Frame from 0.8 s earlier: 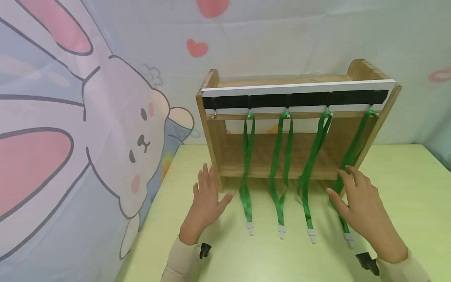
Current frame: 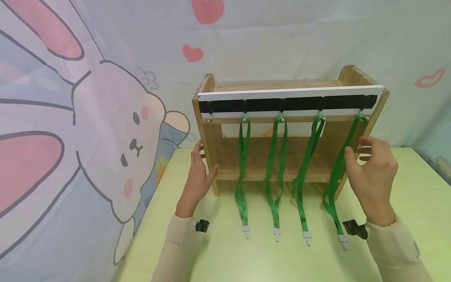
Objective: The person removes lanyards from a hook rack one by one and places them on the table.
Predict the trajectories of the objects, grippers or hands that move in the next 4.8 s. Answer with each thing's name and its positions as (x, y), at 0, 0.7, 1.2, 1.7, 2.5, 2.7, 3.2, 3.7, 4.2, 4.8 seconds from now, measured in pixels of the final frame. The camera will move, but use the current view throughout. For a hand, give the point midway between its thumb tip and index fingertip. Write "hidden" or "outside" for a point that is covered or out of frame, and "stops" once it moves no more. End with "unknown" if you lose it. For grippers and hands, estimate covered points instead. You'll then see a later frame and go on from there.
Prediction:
green lanyard with white clip: (337, 174) (334, 174) (338, 174) (342, 178) (338, 195) (336, 197) (335, 207) (331, 216) (329, 219) (328, 222)
right hand: (347, 145) (343, 132) (354, 127) (353, 135) (346, 160) (343, 165) (336, 179) (327, 192) (323, 198) (320, 204)

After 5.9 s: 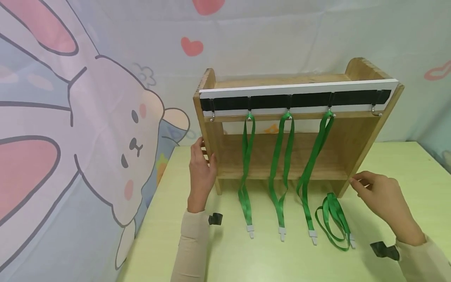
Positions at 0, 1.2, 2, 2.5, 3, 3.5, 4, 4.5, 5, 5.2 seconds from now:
green lanyard with white clip: (307, 174) (307, 174) (307, 174) (308, 180) (302, 186) (307, 199) (303, 210) (299, 216) (297, 219) (298, 220)
right hand: (342, 178) (314, 138) (315, 133) (317, 139) (305, 155) (304, 170) (299, 189) (295, 200) (296, 205) (297, 207)

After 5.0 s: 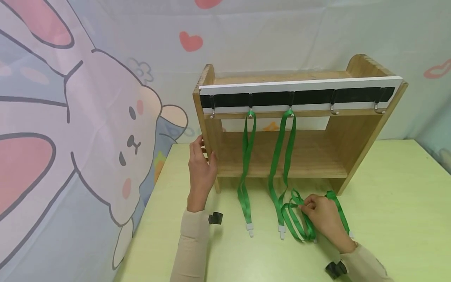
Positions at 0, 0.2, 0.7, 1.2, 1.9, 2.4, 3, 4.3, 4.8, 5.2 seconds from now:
green lanyard with white clip: (279, 172) (279, 172) (279, 172) (279, 172) (279, 172) (279, 172) (278, 172) (275, 187) (273, 190) (272, 197)
right hand: (295, 203) (297, 206) (297, 202) (296, 177) (291, 147) (278, 139) (278, 138) (273, 158) (271, 172) (267, 181)

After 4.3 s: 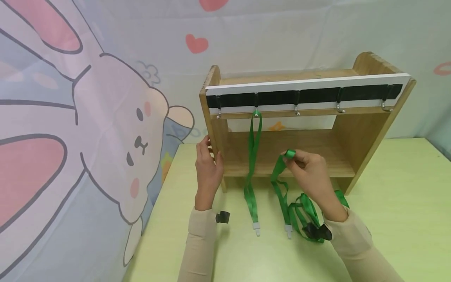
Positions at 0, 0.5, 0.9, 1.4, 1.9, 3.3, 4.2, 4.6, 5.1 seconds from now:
green lanyard with white clip: (280, 186) (280, 190) (278, 196) (277, 202) (277, 205) (278, 209) (275, 211) stops
right hand: (279, 157) (277, 172) (273, 180) (273, 190) (276, 195) (276, 195) (266, 163) (265, 149) (258, 138)

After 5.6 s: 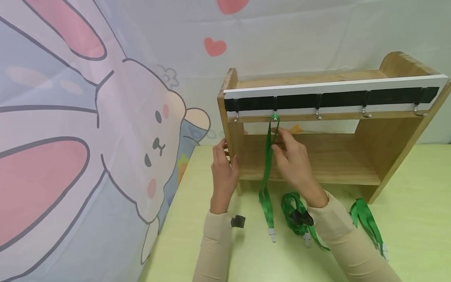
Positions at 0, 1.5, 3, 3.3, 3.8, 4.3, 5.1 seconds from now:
green lanyard with white clip: (266, 176) (266, 185) (261, 206) (261, 206) (261, 213) stops
right hand: (269, 138) (266, 151) (260, 191) (260, 194) (260, 199) (261, 204) (263, 204)

